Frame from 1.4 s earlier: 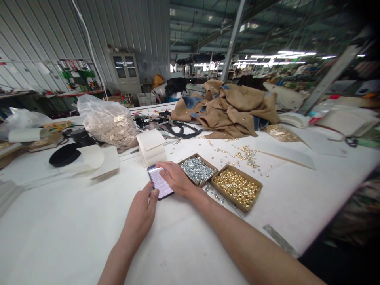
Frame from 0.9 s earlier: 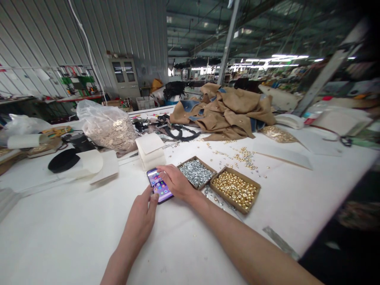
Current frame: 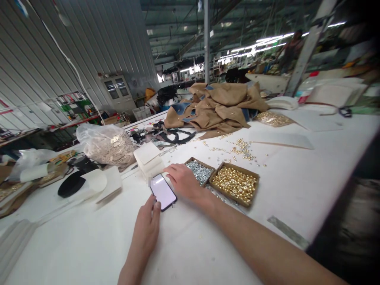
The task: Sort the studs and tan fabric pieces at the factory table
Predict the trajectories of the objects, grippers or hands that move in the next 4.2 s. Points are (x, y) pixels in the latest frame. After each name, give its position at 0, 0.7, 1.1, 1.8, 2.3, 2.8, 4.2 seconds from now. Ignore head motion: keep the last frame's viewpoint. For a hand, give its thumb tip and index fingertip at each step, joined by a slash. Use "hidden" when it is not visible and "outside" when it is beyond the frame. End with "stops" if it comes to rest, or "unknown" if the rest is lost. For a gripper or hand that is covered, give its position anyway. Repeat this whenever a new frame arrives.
right hand: (168, 174)/(164, 173) (177, 172)/(175, 168) (177, 172)/(175, 168) (183, 173)/(184, 173) (188, 171)/(187, 176) (192, 168)/(188, 170) (186, 168)/(188, 172)

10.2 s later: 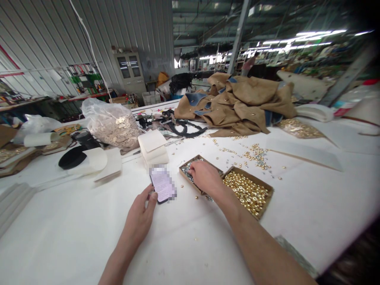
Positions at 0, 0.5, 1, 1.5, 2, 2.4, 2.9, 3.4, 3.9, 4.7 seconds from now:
right hand: (191, 170)/(192, 173) (193, 168)/(191, 172) (190, 168)/(191, 170) (191, 170)/(192, 173) (194, 168)/(192, 173) (192, 167)/(192, 172) (182, 163)/(180, 161) (166, 178)/(165, 180) (168, 177)/(167, 183) (169, 176)/(164, 176)

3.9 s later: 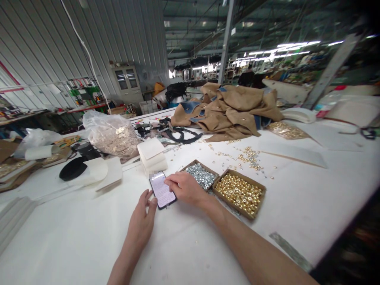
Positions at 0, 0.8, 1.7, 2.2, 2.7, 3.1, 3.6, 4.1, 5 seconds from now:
right hand: (167, 182)/(167, 187) (168, 181)/(164, 182) (168, 182)/(164, 183) (168, 179)/(164, 181) stops

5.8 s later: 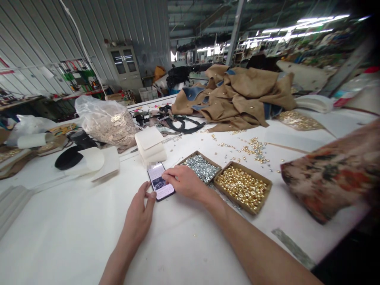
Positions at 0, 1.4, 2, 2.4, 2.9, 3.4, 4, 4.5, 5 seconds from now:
right hand: (164, 176)/(163, 181) (167, 171)/(161, 171) stops

